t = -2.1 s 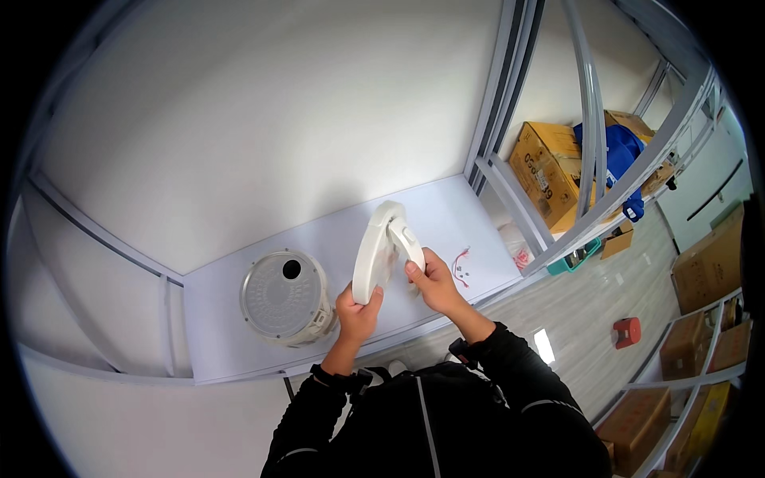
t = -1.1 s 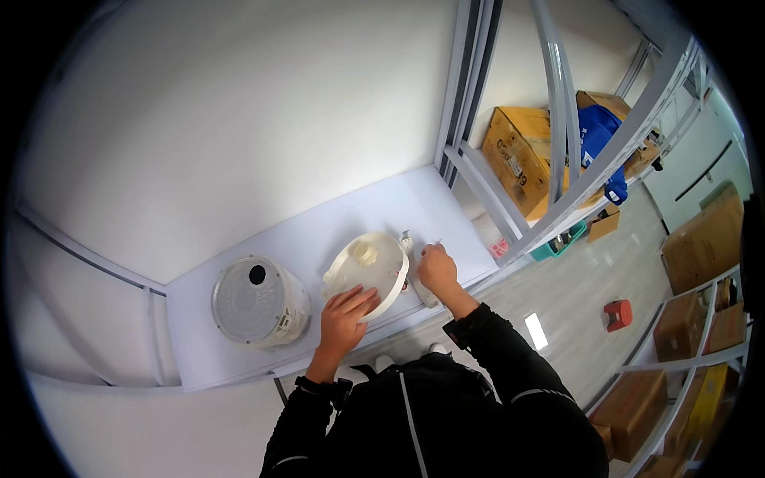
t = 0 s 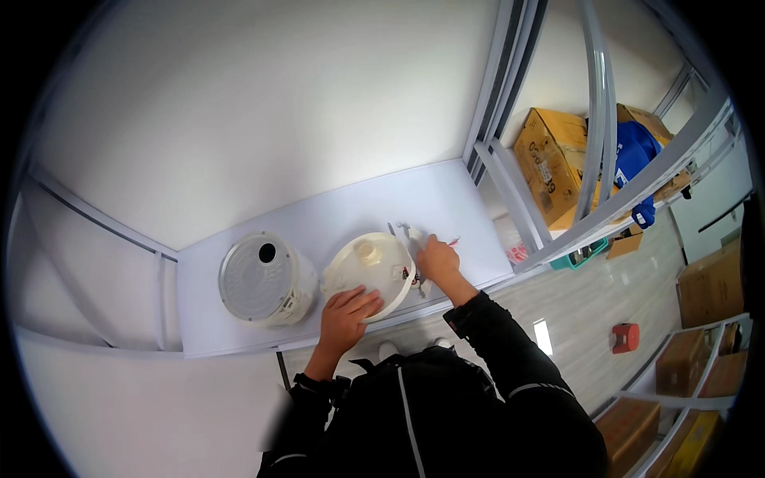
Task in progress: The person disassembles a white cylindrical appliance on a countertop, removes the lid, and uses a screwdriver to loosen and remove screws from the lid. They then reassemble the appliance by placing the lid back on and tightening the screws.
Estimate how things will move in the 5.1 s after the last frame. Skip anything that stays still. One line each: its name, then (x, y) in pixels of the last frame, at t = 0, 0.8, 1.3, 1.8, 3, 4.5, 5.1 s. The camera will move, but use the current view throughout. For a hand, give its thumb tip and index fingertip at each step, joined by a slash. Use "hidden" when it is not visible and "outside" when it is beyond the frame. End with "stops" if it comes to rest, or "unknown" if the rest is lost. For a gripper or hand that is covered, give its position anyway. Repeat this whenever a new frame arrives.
round white plastic lid: (369, 276) (383, 250) (383, 260) (376, 259) (370, 254) (387, 268) (368, 278)
small cream valve cap: hidden (404, 228) (409, 238) (405, 238) (410, 256) (457, 262) (453, 266)
left hand: (361, 316)/(380, 302) (358, 297)/(350, 263) (369, 302)/(372, 278) (361, 303)/(365, 277) (358, 301)/(355, 271) (391, 311)/(380, 292) (374, 320)/(355, 299)
right hand: (419, 251)/(431, 247) (427, 248)/(431, 231) (402, 255)/(418, 232) (397, 255)/(407, 232) (408, 271)/(411, 269) (458, 273)/(460, 252) (453, 280)/(456, 258)

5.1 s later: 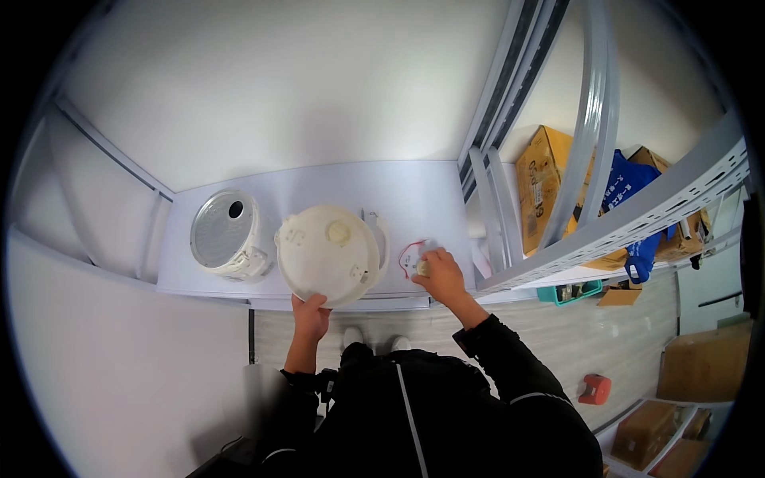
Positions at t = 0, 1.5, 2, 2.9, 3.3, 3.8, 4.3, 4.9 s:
round white plastic lid: (327, 256) (329, 272) (348, 255) (329, 256) stops
red, white and black screwdriver: hidden (376, 216) (390, 233) (334, 254) (249, 250) (207, 253) (200, 256) (170, 252)
left hand: (323, 297)/(312, 272) (315, 298)/(313, 277) (323, 274)/(315, 261) (260, 262)/(252, 249) (234, 265)/(227, 254) (228, 268)/(224, 263) (235, 270)/(230, 263) (234, 269)/(231, 263)
right hand: (415, 281)/(423, 260) (387, 236)/(388, 220) (406, 254)/(404, 236) (347, 273)/(347, 249) (266, 258)/(275, 219) (215, 260)/(222, 219) (203, 260)/(208, 224) (178, 259)/(162, 228)

